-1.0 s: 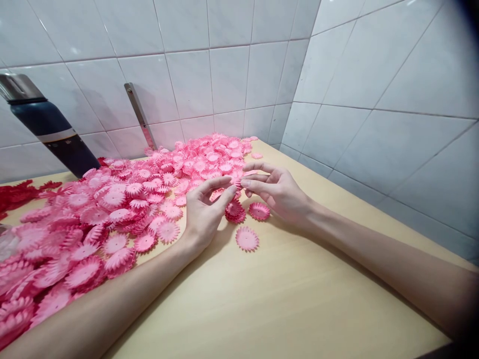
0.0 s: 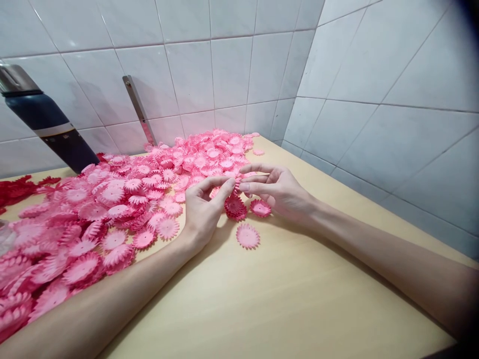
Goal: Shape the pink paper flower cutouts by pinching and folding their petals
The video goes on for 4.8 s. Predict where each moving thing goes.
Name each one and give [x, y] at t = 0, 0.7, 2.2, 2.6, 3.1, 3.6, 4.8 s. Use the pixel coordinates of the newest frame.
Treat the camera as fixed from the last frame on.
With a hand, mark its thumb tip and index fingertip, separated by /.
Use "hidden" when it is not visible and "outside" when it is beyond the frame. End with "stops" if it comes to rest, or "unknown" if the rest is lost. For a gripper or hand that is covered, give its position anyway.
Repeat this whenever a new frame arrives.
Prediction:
pink paper flower cutout: [236, 182] [237, 182] [239, 183] [238, 183] [241, 185] [224, 187] [233, 186]
left hand: [237, 181]/[237, 182] [238, 183]/[238, 183] [240, 186]/[239, 179] [240, 187]/[239, 180] [243, 185]/[238, 182] [224, 180]/[215, 176] [224, 180]/[229, 178]
right hand: [242, 188]/[239, 173] [242, 187]/[247, 175] [245, 183]/[247, 172] [245, 184]/[247, 173] [245, 189]/[251, 178] [252, 183]/[259, 173] [239, 189]/[244, 189]

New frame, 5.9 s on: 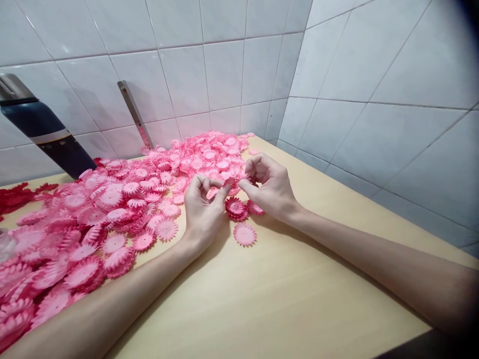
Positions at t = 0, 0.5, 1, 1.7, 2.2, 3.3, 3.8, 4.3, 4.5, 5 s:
pink paper flower cutout: [233, 186] [219, 188] [232, 185] [231, 190] stops
left hand: [232, 185]/[210, 195] [223, 181]/[216, 180] [233, 183]/[234, 177] [233, 185]/[226, 180] stops
right hand: [241, 183]/[247, 177] [247, 169]/[251, 168] [235, 185]/[234, 181] [233, 189]/[231, 193] [230, 193]/[231, 194] [230, 200]/[232, 195] [230, 198]/[232, 196] [234, 190]/[236, 194] [234, 191]/[233, 193] [233, 190]/[232, 194]

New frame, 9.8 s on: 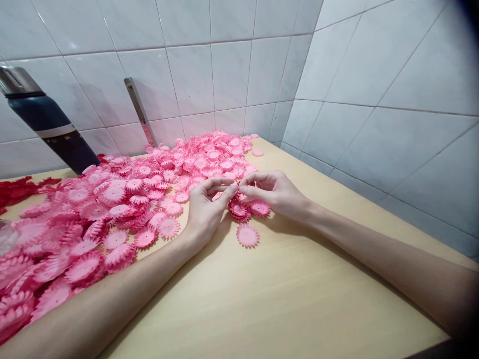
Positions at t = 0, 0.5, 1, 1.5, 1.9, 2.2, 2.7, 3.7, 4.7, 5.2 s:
pink paper flower cutout: [237, 191] [237, 189] [239, 187] [237, 188] [235, 186] [232, 183] [235, 186] [234, 187] [237, 186] [232, 188]
left hand: [242, 187]/[235, 184] [240, 184]/[232, 180] [236, 185]/[237, 184] [241, 184]/[236, 178] [231, 184]/[223, 188] [226, 182]/[219, 188] [230, 186]/[237, 183] [232, 183]/[221, 190] [237, 187]/[231, 187] [229, 188]/[232, 190]
right hand: [238, 191]/[239, 194] [239, 186]/[243, 192] [242, 186]/[246, 189] [238, 186]/[241, 194] [240, 183]/[247, 192] [237, 182]/[249, 190] [246, 187]/[250, 191] [241, 180]/[246, 169] [241, 176]/[245, 166] [265, 161]/[272, 161]

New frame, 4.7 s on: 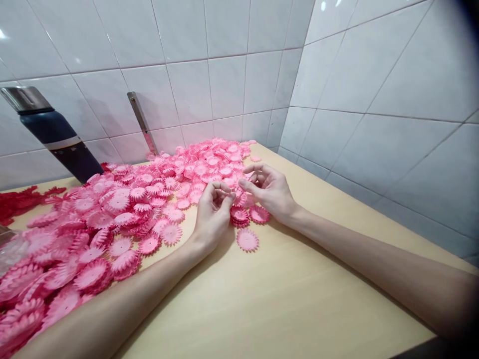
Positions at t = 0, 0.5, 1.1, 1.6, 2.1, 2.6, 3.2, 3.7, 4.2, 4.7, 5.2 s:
pink paper flower cutout: [237, 192] [232, 195] [221, 198] [220, 196] [229, 196] [236, 187] [219, 201] hidden hidden hidden hidden
deep pink paper flower cutout: [239, 214] [239, 214] [239, 214] [239, 214] [239, 214] [239, 214] [239, 214] [236, 217] [241, 194] stops
left hand: [236, 194]/[231, 194] [229, 195]/[232, 197] [227, 191]/[213, 183] [224, 185]/[218, 187] [237, 191]/[221, 187] [238, 191]/[223, 192] [221, 187]/[214, 186] [228, 189]/[225, 182] [247, 196]/[238, 184] [247, 201]/[236, 186] [238, 192]/[236, 196]
right hand: [240, 183]/[244, 173] [262, 168]/[270, 168] [245, 184]/[252, 174] [242, 180]/[247, 178] [233, 199]/[232, 194] [246, 180]/[246, 186] [258, 166]/[256, 166] [234, 210]/[235, 210] [241, 188]/[242, 186] [245, 187]/[242, 181] [244, 193]/[242, 183]

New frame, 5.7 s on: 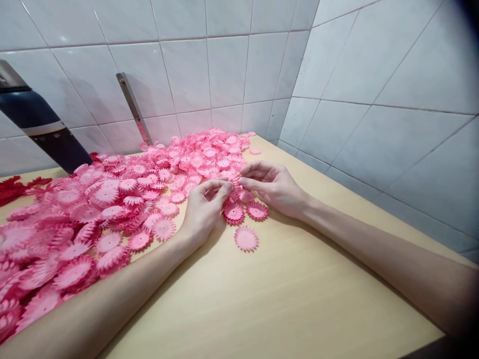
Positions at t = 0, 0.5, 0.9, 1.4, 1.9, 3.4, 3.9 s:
left hand: [237, 183]/[237, 190] [237, 185]/[238, 194] [237, 186]/[238, 193] [236, 185]/[236, 191] [241, 188]/[229, 175] [235, 187]/[226, 177] [235, 187]/[231, 182]
right hand: [243, 183]/[242, 175] [243, 182]/[241, 175] [243, 182]/[239, 178] [243, 183]/[240, 173] [244, 179]/[239, 172] [239, 193]/[236, 186] [243, 189]/[239, 181]

